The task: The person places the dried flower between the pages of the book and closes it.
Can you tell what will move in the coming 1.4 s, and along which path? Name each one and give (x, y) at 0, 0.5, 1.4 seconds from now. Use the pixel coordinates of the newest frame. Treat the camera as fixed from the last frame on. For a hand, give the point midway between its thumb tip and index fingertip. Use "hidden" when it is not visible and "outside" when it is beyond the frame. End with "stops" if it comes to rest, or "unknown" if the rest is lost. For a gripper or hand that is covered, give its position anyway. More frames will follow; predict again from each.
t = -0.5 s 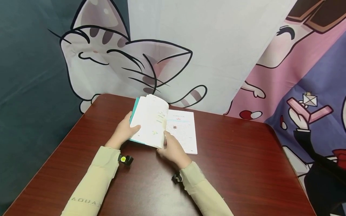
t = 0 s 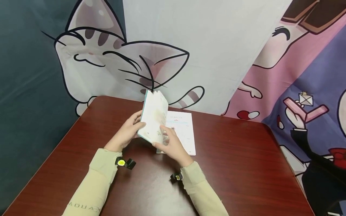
illustrated paperback book: (167, 125) (174, 127) (178, 130)
left hand: (143, 116) (164, 126) (178, 138)
right hand: (156, 135) (164, 128) (191, 129)

